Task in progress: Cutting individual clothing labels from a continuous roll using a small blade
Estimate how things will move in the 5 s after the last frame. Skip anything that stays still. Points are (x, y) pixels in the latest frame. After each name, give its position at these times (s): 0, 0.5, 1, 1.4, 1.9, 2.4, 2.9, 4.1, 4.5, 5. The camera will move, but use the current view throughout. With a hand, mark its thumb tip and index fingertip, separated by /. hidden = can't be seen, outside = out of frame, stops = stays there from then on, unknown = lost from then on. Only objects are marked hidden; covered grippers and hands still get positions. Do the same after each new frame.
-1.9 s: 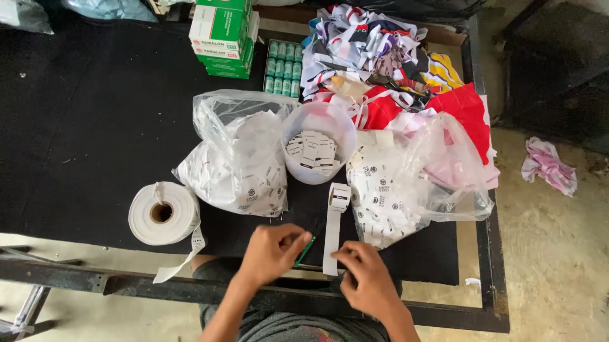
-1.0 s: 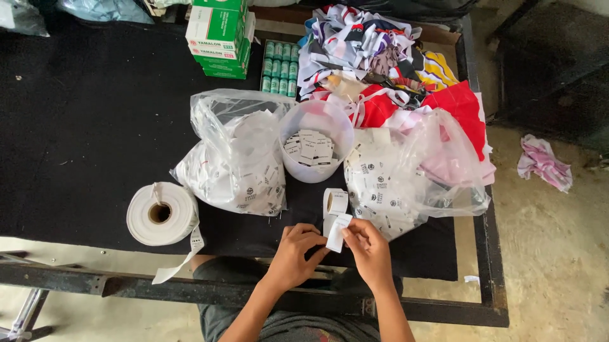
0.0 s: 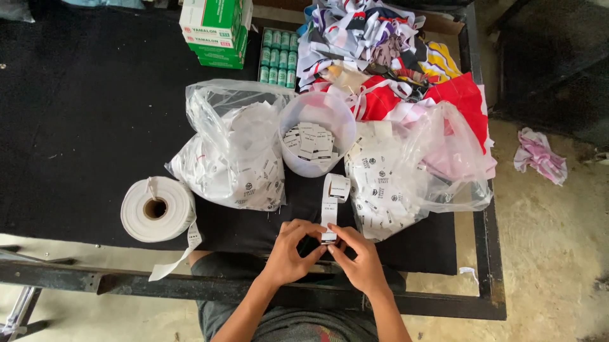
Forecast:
black thread snips with red and green handles: hidden hidden hidden hidden hidden hidden hidden (309, 231) (292, 228) (311, 234)
left hand: (325, 247)/(327, 231) (323, 243)/(325, 226) (323, 241)/(325, 233) (324, 240)/(324, 233) (325, 239)/(326, 235) (324, 241)/(325, 236) (325, 244)/(322, 241) (319, 240)/(311, 220) (290, 243)/(288, 217) (307, 241)/(316, 226)
right hand: (330, 246)/(327, 223) (332, 244)/(331, 228) (330, 242)/(327, 230) (329, 241)/(328, 232) (328, 240)/(326, 231) (329, 240)/(327, 238) (328, 242)/(324, 239) (336, 242)/(333, 233) (333, 244)/(328, 235) (337, 243)/(334, 239)

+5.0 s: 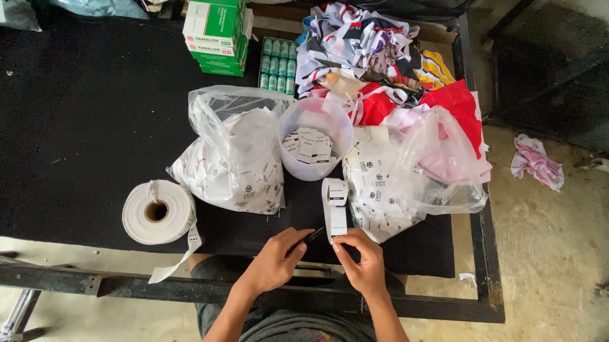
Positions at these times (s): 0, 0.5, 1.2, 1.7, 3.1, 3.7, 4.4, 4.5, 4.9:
black thread snips with red and green handles: (310, 237) (308, 242) (314, 242) (310, 240) (306, 217) stops
left hand: (306, 244)/(315, 229) (313, 249)/(319, 234) (317, 249)/(320, 235) (316, 246)/(317, 234) (325, 243)/(327, 230) (323, 241)/(324, 229) (324, 241)/(325, 234) stops
right hand: (336, 245)/(333, 241) (335, 244)/(332, 238) (332, 245)/(329, 231) (331, 244)/(333, 225) (330, 246)/(327, 231) (331, 245)/(332, 233) (329, 244)/(327, 236) stops

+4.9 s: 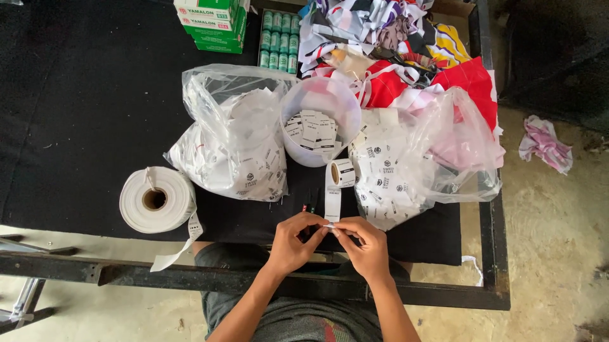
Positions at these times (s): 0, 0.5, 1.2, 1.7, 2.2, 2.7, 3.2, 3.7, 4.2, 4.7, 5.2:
black thread snips with red and green handles: (309, 204) (309, 204) (309, 204) (309, 204) (309, 204) (309, 204) (309, 204) (309, 204) (309, 204) (296, 206) (312, 223)
left hand: (327, 229)/(330, 223) (327, 229)/(328, 223) (329, 230)/(331, 227) (329, 232)/(330, 228) (326, 229)/(329, 227) (324, 228)/(327, 227) (326, 229)/(327, 228) (327, 229)/(326, 216) (322, 227)/(325, 216) (296, 220)/(292, 198) (319, 225)/(322, 214)

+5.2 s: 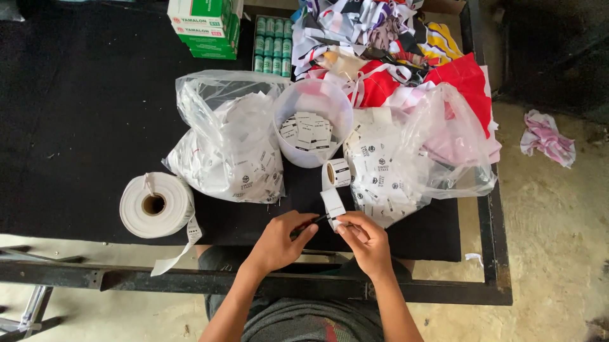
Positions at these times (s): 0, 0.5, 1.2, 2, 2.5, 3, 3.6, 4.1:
right hand: (340, 226)/(337, 219) (339, 227)/(336, 217) (336, 227)/(331, 214) (333, 227)/(329, 213) (333, 226)/(329, 210) stops

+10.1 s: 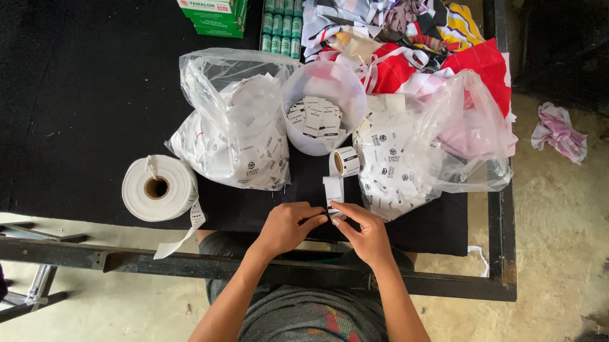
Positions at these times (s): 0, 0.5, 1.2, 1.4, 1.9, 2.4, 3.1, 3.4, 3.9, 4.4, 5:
black thread snips with red and green handles: (327, 214) (327, 214) (328, 215) (328, 214) (328, 214) (327, 214) (327, 214) (327, 214) (317, 198) (322, 196) (318, 207)
folded strip of white labels: hidden hidden hidden hidden hidden hidden hidden hidden (344, 195) (346, 208) (320, 222)
left hand: (322, 216)/(326, 208) (322, 217)/(325, 208) (323, 216)/(328, 208) (323, 216)/(327, 209) (325, 216)/(327, 209) (325, 217)/(325, 208) (326, 217)/(325, 207) (327, 217)/(325, 207) (315, 212)/(312, 193) (322, 207)/(318, 192) (320, 229)/(318, 223)
right hand: (335, 218)/(330, 199) (335, 219)/(329, 200) (335, 219)/(329, 200) (335, 219)/(329, 200) (334, 220)/(328, 198) (334, 220)/(331, 196) (333, 219)/(330, 194) (334, 219)/(331, 194) (350, 213)/(347, 203) (348, 217)/(359, 200) (326, 230)/(327, 203)

